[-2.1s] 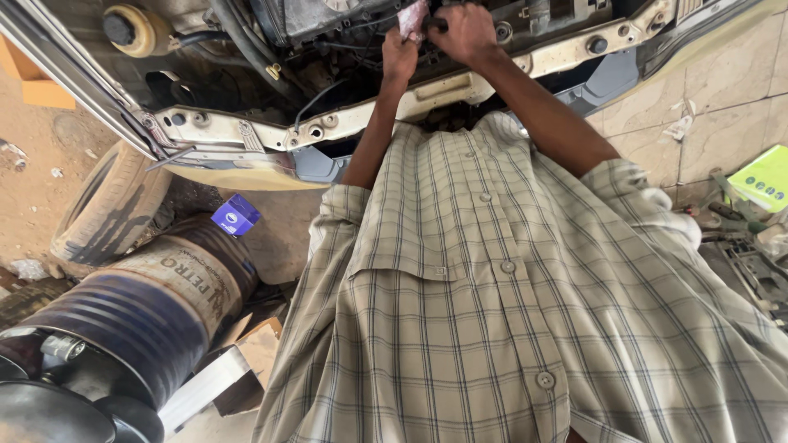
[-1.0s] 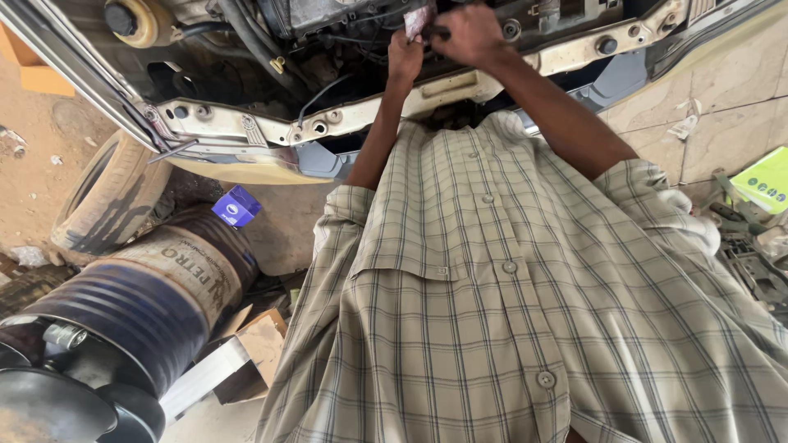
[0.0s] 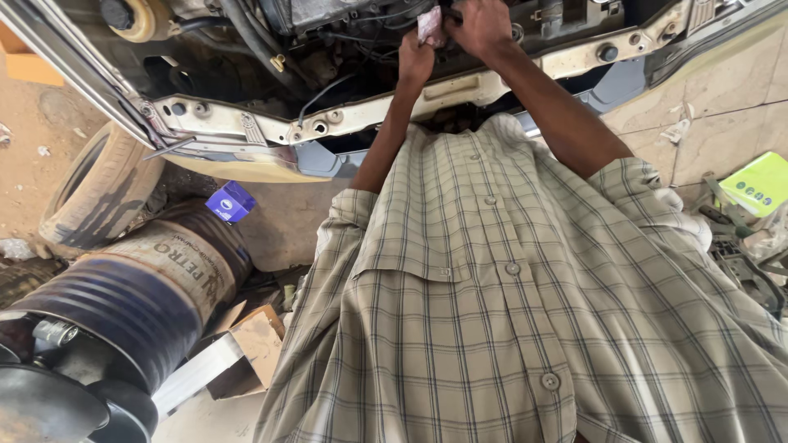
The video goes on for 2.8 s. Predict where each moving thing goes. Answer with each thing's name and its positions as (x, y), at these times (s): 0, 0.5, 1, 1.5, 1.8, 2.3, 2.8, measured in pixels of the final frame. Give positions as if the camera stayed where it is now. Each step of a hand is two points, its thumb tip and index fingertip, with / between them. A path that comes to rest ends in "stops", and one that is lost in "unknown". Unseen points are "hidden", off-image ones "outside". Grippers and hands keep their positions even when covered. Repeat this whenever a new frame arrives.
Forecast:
pink sandpaper piece: (430, 25) (425, 26) (427, 20) (422, 15) (424, 18) (415, 14) (407, 9)
left hand: (437, 14)/(440, 8) (433, 17)/(436, 10) (435, 12)/outside (435, 3)/outside (431, 1)/outside unknown
right hand: (447, 21)/(462, 11) (440, 30)/(451, 16) (435, 42)/(445, 27) (434, 37)/(441, 24) (433, 32)/(444, 27) unknown

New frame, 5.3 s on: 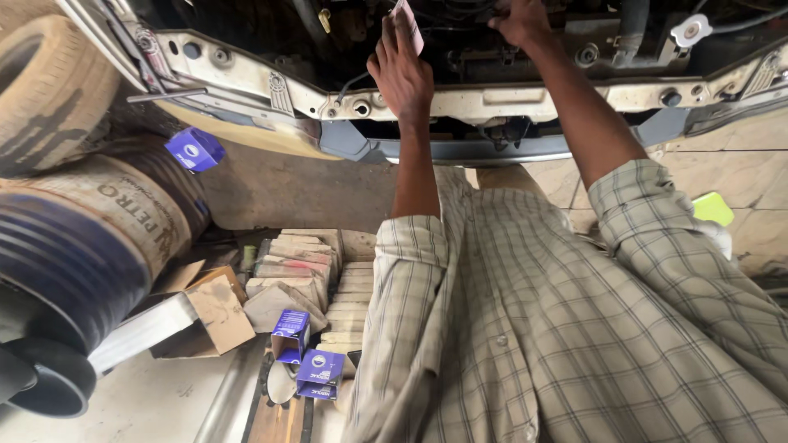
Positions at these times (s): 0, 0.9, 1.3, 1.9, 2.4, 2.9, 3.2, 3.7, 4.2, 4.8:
left hand: (405, 57)/(393, 14) (421, 62)/(397, 20) (420, 62)/(397, 23) (421, 65)/(397, 22) (422, 66)/(399, 25) stops

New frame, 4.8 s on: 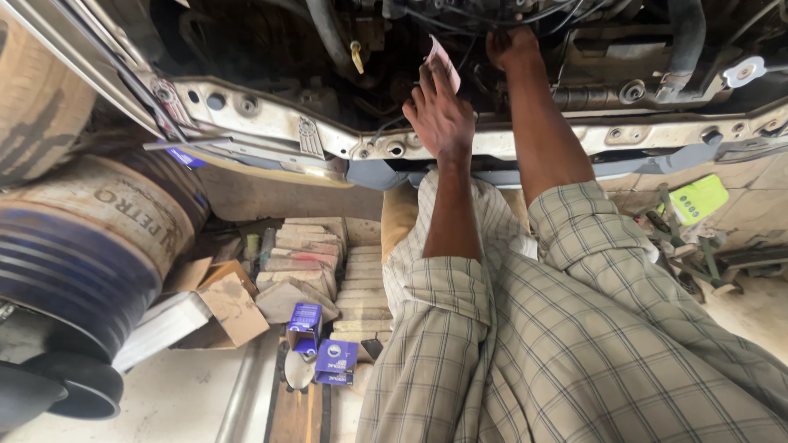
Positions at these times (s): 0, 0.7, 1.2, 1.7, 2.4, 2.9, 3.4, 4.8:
pink sandpaper piece: (443, 63) (441, 71) (442, 70) (441, 72) (437, 69) (435, 70) (439, 77) (432, 77)
left hand: (454, 104)/(428, 59) (449, 109)/(430, 64) (443, 108)/(429, 63) (444, 103)/(429, 56) (443, 110)/(428, 62) (440, 109)/(425, 62) (444, 106)/(432, 61) (442, 116)/(426, 71)

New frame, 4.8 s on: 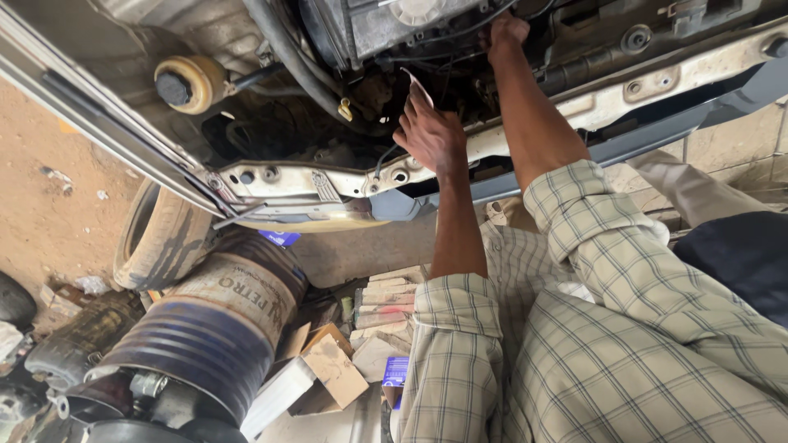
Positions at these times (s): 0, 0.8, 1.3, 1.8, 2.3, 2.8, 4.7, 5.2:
right hand: (513, 1)/(495, 1) outside outside/(497, 9) outside/(490, 20) outside/(486, 7) outside/(485, 6) unknown

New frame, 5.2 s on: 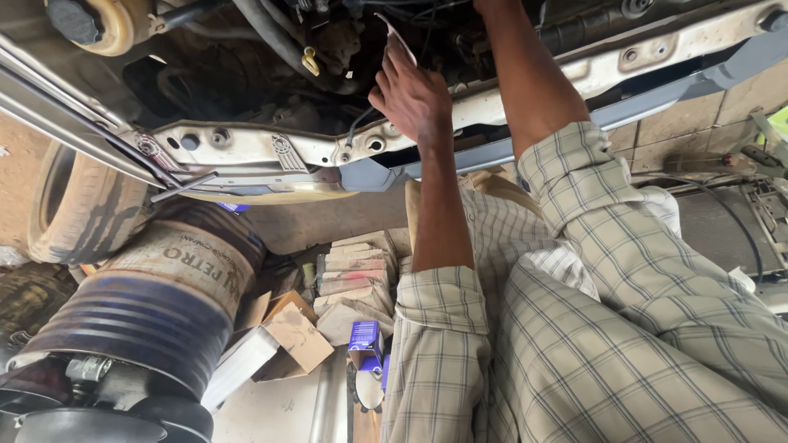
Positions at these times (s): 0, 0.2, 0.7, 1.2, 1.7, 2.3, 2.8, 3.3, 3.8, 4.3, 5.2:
pink sandpaper piece: (396, 38) (404, 39) (416, 21) outside (399, 2) (415, 80) (366, 170) (323, 181) (423, 152) (459, 127) (482, 137)
left hand: (414, 75)/(385, 37) (419, 75)/(391, 37) (429, 45)/(408, 20) outside (411, 17)/outside (425, 101)/(408, 90) (379, 176)/(373, 172) (331, 188)/(321, 174) (423, 166)/(420, 140) (351, 164)/(335, 144) (455, 139)/(445, 83)

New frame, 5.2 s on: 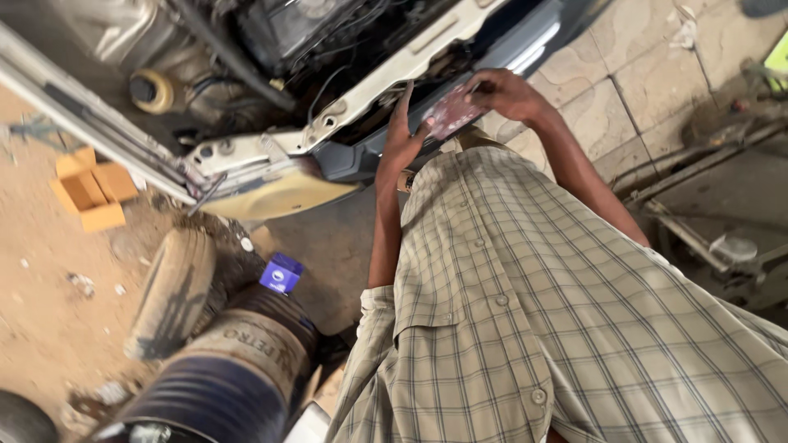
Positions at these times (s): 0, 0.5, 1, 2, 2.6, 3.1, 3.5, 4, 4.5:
pink sandpaper piece: (453, 112) (470, 121) (510, 75) (459, 67) outside outside outside outside outside
left hand: (435, 122)/(413, 84) (474, 106)/(469, 99) (514, 65)/(511, 54) (464, 59)/(459, 51) outside outside outside outside outside
right hand: (467, 101)/(469, 97) (485, 107)/(477, 100) (509, 57)/(513, 49) outside outside outside outside outside outside

